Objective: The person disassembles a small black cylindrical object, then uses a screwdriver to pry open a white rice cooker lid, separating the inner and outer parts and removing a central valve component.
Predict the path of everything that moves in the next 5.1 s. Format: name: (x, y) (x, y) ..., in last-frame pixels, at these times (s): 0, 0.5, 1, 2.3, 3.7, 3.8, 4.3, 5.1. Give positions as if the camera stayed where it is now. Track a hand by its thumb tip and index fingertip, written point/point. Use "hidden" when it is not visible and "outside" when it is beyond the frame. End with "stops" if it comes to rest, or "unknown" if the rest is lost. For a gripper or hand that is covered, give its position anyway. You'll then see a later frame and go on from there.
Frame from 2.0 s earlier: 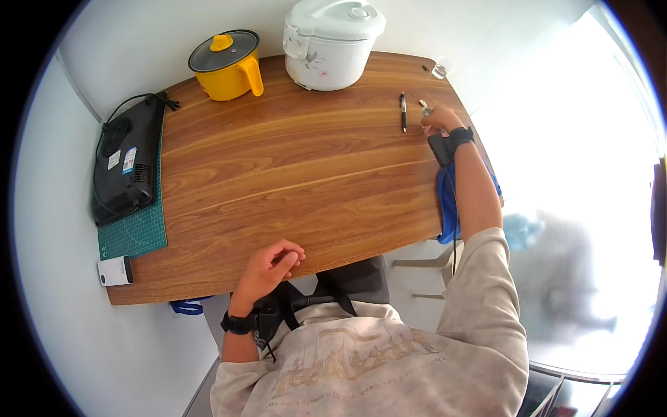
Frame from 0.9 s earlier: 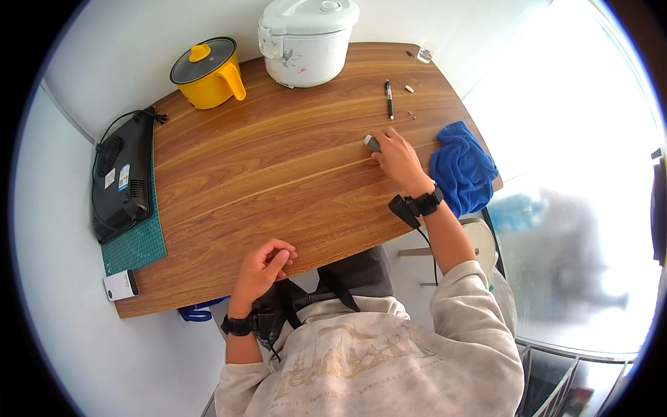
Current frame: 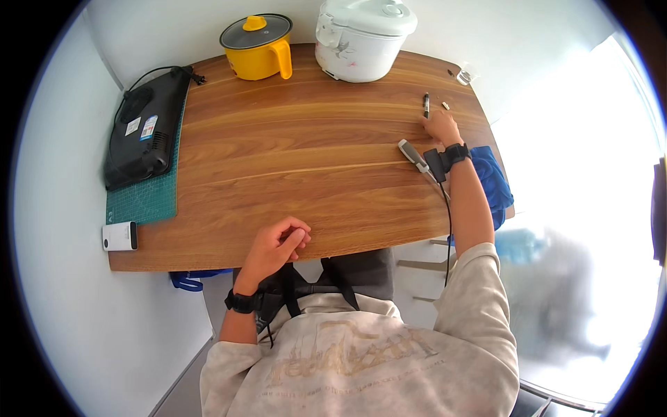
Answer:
clear pen barrel with black clip: (426, 103) (339, 128) (301, 127) (302, 136) (298, 139) (299, 142) (292, 141) (293, 141)
black pen grip section: (426, 117) (369, 143) (325, 124) (319, 135) (318, 143) (317, 148) (312, 143) (312, 141)
left hand: (301, 232)/(307, 232) (290, 206)/(293, 201) (308, 133)/(304, 126) (303, 146)/(300, 138) (298, 148)/(301, 133) (300, 150)/(302, 135) (293, 135)/(284, 148) (292, 132)/(283, 147)
right hand: (420, 121)/(430, 130) (378, 148)/(380, 152) (333, 112)/(337, 131) (332, 119)/(341, 151) (331, 139)/(329, 155) (326, 147)/(324, 160) (318, 144)/(323, 143) (324, 142)/(332, 135)

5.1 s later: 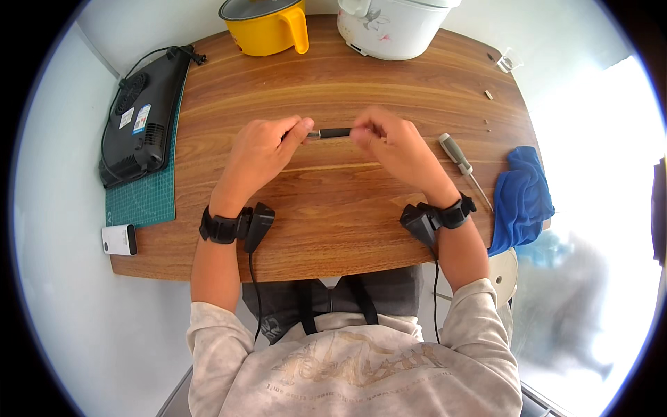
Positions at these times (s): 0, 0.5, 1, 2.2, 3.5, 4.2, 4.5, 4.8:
clear pen barrel with black clip: (311, 134) (309, 133) (289, 130) (293, 130) (294, 133) (289, 125) (294, 113) (318, 132)
black pen grip section: (336, 132) (353, 129) (380, 119) (375, 123) stops
thin pen ink refill: hidden hidden (318, 123) (347, 118) (373, 110) stops
left hand: (310, 122)/(299, 139) (310, 121)/(294, 141) (308, 126)/(271, 149) (305, 119)/(278, 148) (289, 139)/(295, 124) (273, 129)/(274, 120) (285, 117)/(285, 99) (315, 138)/(313, 122)
right hand: (350, 135)/(361, 124) (360, 133)/(363, 124) (382, 115)/(388, 113) (391, 108)/(388, 106) (401, 116)/(406, 118) (403, 115)/(407, 116) (405, 103)/(408, 102) (355, 140)/(354, 122)

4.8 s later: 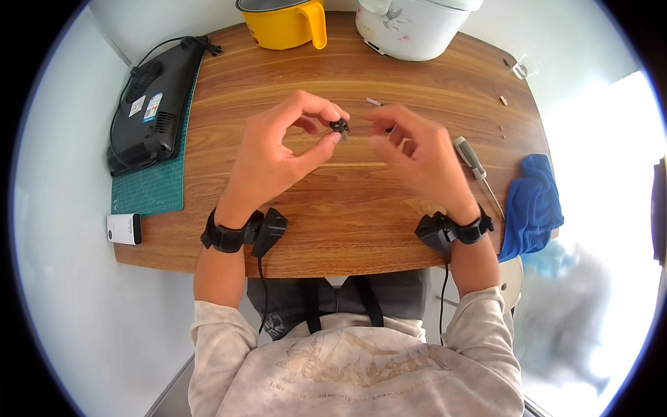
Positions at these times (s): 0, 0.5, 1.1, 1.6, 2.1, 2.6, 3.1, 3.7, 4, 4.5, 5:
clear pen barrel with black clip: (340, 127) (424, 116) (367, 133) (321, 136) (320, 136) hidden hidden (323, 135) stops
black pen grip section: (392, 123) (392, 123) (392, 123) (392, 123) (383, 121) (353, 130) (359, 131) (346, 122) (356, 127) (347, 122) (347, 127)
left hand: (334, 134)/(333, 118) (333, 115)/(334, 111) (352, 152)/(354, 139) (317, 136)/(313, 131) (313, 137)/(307, 128) (337, 136)/(332, 129) (345, 134)/(330, 144) (340, 131)/(344, 112) (348, 136)/(347, 122) (343, 129)/(344, 114) (342, 132)/(346, 115)
right hand: (374, 138)/(373, 120) (390, 124)/(398, 108) (357, 142)/(366, 129) (410, 105)/(417, 91) (390, 117)/(395, 110) (361, 125)/(370, 138) (372, 111)/(379, 146) (366, 117)/(365, 138) (376, 110)/(379, 151) (362, 122)/(365, 140) (354, 140)/(352, 127)

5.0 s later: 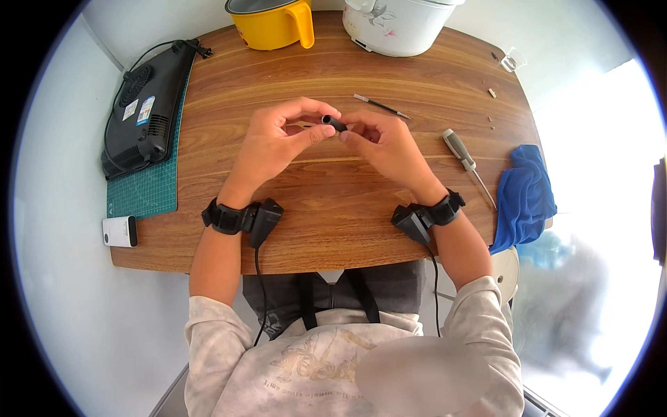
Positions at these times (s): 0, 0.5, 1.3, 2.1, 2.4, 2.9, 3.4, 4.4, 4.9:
clear pen barrel with black clip: (310, 132) (310, 132) (310, 132) (289, 101) (295, 108) (297, 109) (284, 91) (301, 115) (304, 120)
black pen grip section: (335, 123) (340, 129) (355, 110) (346, 114) (347, 109) (354, 105) (358, 125) stops
thin pen ink refill: (381, 105) (381, 105) (381, 105) (381, 105) (381, 105) (381, 105) (381, 105) (360, 104) (351, 113)
left hand: (329, 128)/(333, 112) (337, 138)/(346, 120) (315, 133)/(317, 113) (292, 104)/(289, 87) (296, 108)/(288, 103) (298, 108)/(288, 105) (273, 85)/(284, 93) (313, 121)/(317, 109) (318, 127)/(320, 114)
right hand: (343, 136)/(340, 124) (340, 141)/(338, 130) (364, 113)/(366, 106) (358, 115)/(360, 112) (361, 111)/(361, 109) (367, 109)/(369, 105) (369, 127)/(375, 123) (388, 102)/(387, 98) (380, 110)/(379, 105)

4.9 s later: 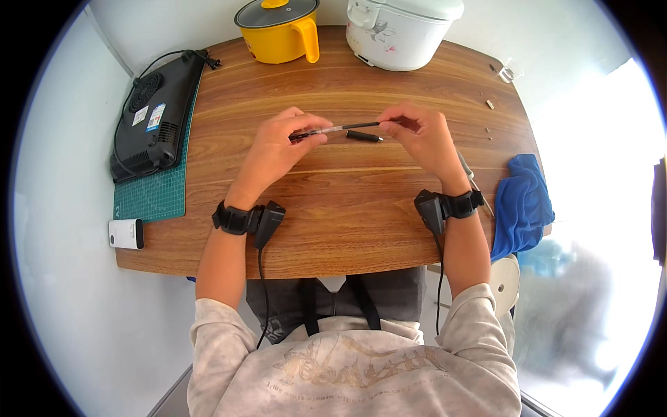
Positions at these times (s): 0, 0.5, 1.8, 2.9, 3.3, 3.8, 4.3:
black pen grip section: (364, 137) (364, 137) (370, 122) (356, 129) (350, 134) (350, 140) (345, 133)
thin pen ink refill: (353, 126) (342, 139) (332, 126) hidden hidden hidden hidden
right hand: (381, 124)/(380, 118) (357, 142)/(358, 135) (380, 124)/(377, 117) (370, 132)/(368, 122) (365, 138)/(363, 127) (359, 133)/(363, 129) (364, 129)/(364, 132)

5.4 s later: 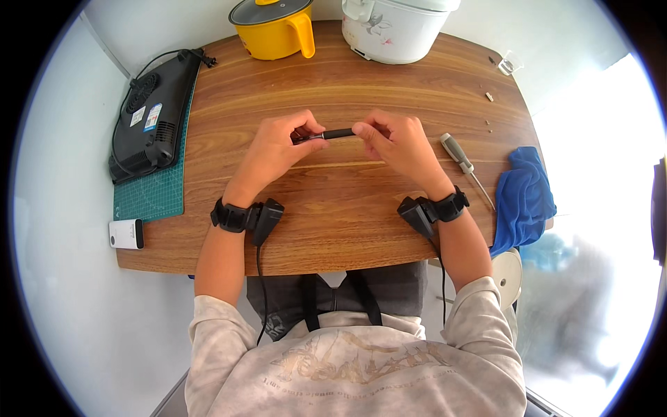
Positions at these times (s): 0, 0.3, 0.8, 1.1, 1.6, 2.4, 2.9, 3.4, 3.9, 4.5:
clear pen barrel with black clip: (308, 138) (306, 134) (313, 132) (293, 153) (125, 192) (133, 196) (131, 200) (100, 207) stops
black pen grip section: (340, 133) (340, 131) (345, 133) (331, 147) (146, 188) (142, 190) (141, 193) (116, 196) stops
left hand: (322, 144)/(314, 136) (322, 141)/(313, 134) (326, 146)/(325, 133) (318, 160)/(316, 144) (147, 189)/(146, 179) (135, 203)/(133, 193) (137, 204)/(135, 194) (233, 150)/(235, 143) (341, 325)/(400, 298) unknown
right hand: (356, 135)/(363, 130) (354, 129)/(363, 134) (351, 132)/(365, 142) (345, 136)/(360, 160) (343, 149)/(355, 159) (344, 153)/(355, 159) (343, 153)/(354, 160) (364, 116)/(367, 131) outside outside

